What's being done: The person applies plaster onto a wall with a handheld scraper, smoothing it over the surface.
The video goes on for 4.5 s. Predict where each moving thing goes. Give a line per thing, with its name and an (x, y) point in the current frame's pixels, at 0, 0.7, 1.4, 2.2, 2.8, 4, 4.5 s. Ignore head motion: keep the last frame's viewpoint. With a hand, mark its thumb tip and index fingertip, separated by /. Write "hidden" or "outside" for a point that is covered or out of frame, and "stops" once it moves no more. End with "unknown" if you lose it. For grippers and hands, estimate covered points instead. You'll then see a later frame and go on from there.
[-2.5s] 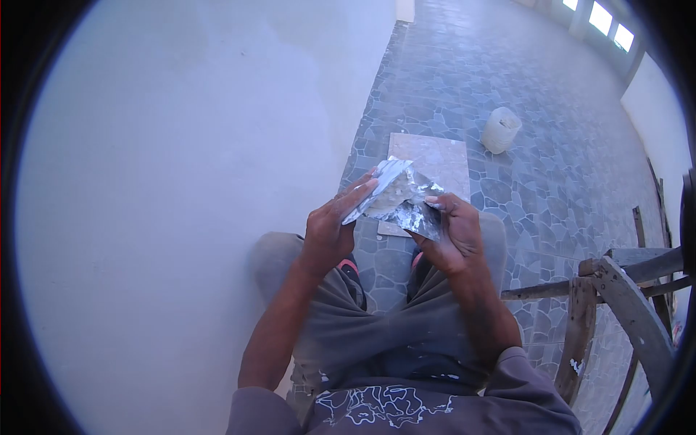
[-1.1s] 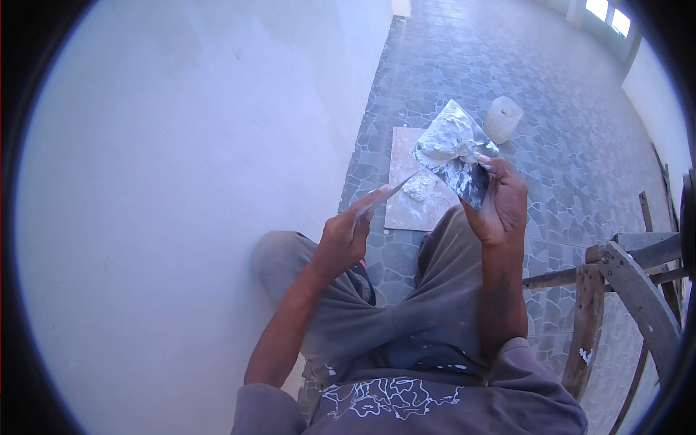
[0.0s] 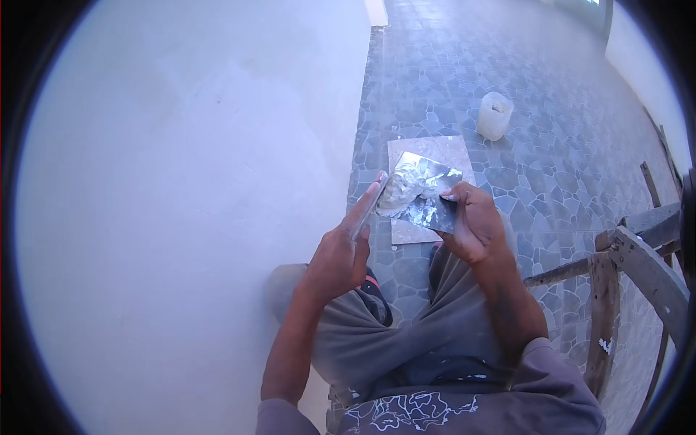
metal plaster scraper: (370, 207) (382, 218) (366, 172) (320, 156) (337, 177) (313, 179) (310, 182)
metal plaster scraper: (421, 192) (463, 145) (390, 157) (394, 146) (342, 155) (375, 111) (337, 163)
left hand: (360, 233)/(372, 182) (367, 247)/(365, 216) (335, 156)/(356, 146) (293, 153)/(307, 144) (311, 175)/(326, 165) (290, 176)/(305, 167) (288, 176)/(303, 166)
right hand: (447, 192)/(427, 177) (494, 153)/(479, 138) (406, 180)/(375, 143) (413, 163)/(391, 144) (351, 177)/(326, 142) (382, 135)/(377, 115) (353, 181)/(330, 159)

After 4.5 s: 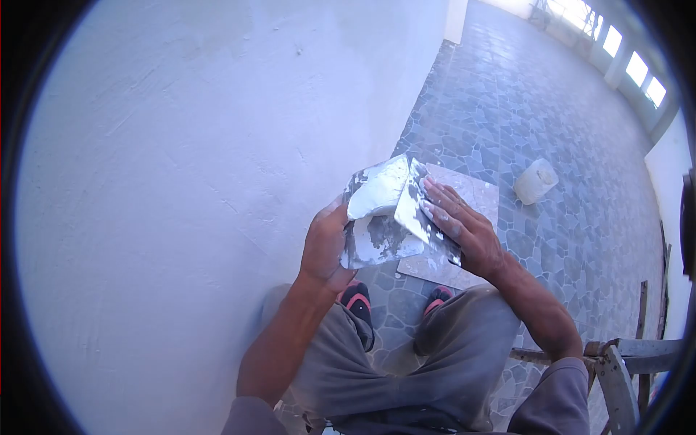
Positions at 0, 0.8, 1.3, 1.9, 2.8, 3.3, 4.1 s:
metal plaster scraper: (424, 211) (461, 206) (448, 221) (452, 209) stops
left hand: (355, 197)/(374, 189) (342, 186)/(359, 175) (353, 191)/(366, 181) stops
right hand: (429, 236)/(423, 207) (474, 230)/(465, 206) (469, 238)/(454, 216) (470, 231)/(465, 209) (476, 239)/(474, 214) stops

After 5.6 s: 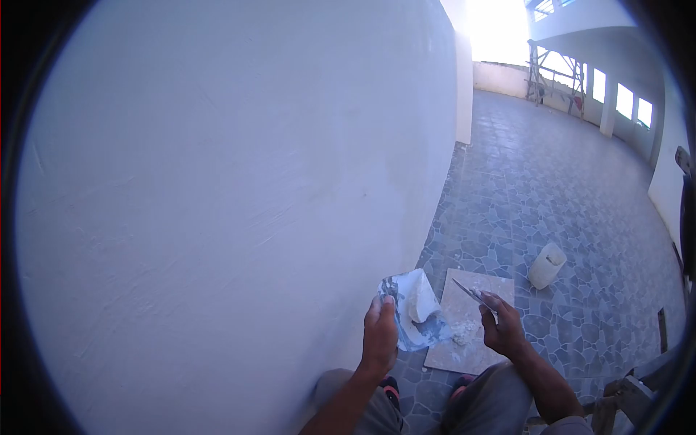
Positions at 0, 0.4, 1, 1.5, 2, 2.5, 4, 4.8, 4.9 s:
metal plaster scraper: (412, 310) (412, 311) (401, 304) (406, 307) (406, 303) (388, 309) (432, 303) stops
metal plaster scraper: (473, 294) (468, 308) (436, 316) (435, 316) (459, 305) (434, 287) (402, 311) (401, 301) (401, 298)
left hand: (388, 298)/(396, 291) (388, 299)/(396, 292) (386, 296)/(397, 292) (390, 295)/(401, 290) (385, 292)/(393, 287) (369, 293)/(370, 288) (420, 292)/(420, 299) stops
right hand: (484, 311)/(480, 296) (484, 322)/(472, 308) (465, 324)/(428, 324) (464, 308)/(441, 313) (479, 284)/(467, 284) (440, 278)/(436, 277) (405, 307)/(403, 309) (405, 294)/(401, 298) (405, 290)/(401, 296)

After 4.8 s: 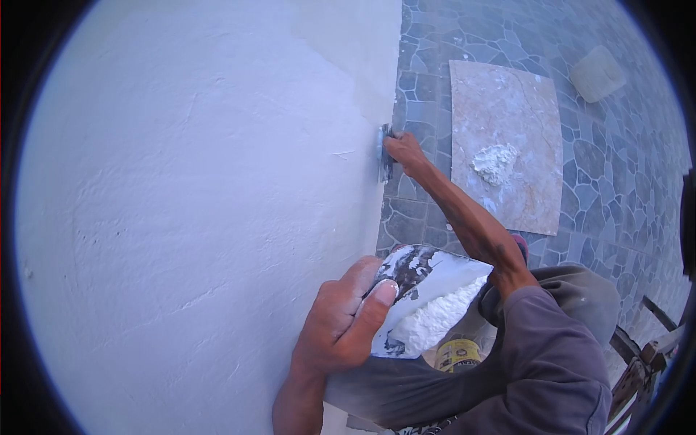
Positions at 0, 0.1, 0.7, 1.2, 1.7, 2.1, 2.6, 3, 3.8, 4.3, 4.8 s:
metal plaster scraper: (426, 298) (428, 299) (439, 300) (439, 295) (419, 280) (424, 284) (420, 279) (416, 275) (417, 283) (421, 278) (463, 274)
metal plaster scraper: (385, 153) (383, 151) (367, 141) (405, 158) (394, 154) (390, 144) (396, 143) (386, 140) (394, 147) (389, 150) (401, 128)
left hand: (389, 288)/(395, 271) (391, 287)/(397, 270) (402, 292)/(409, 282) (406, 287)/(405, 274) (385, 276)/(387, 263) (396, 281)/(397, 260) (388, 280)/(391, 257) (382, 277)/(384, 261) (383, 285)/(383, 263) (389, 279)/(393, 264) (431, 275)/(429, 260)
right hand: (387, 141)/(383, 148) (384, 139)/(382, 146) (371, 125)/(372, 136) (410, 146)/(411, 150) (396, 139)/(398, 144) (391, 132)/(392, 139) (398, 134)/(398, 139) (383, 127)/(389, 139) (395, 135)/(397, 144) (387, 143)/(386, 146) (404, 124)/(404, 129)

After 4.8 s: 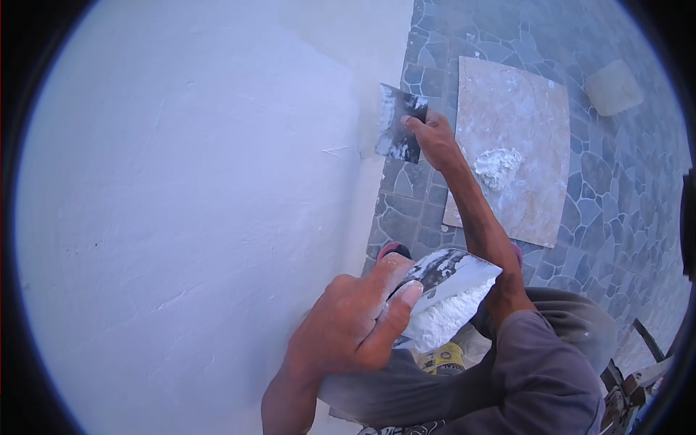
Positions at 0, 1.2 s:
metal plaster scraper: (444, 296) (384, 314)
metal plaster scraper: (400, 124) (397, 170)
left hand: (408, 294)/(410, 276) (351, 313)/(356, 298)
right hand: (404, 120)/(404, 125) (400, 161)/(403, 165)

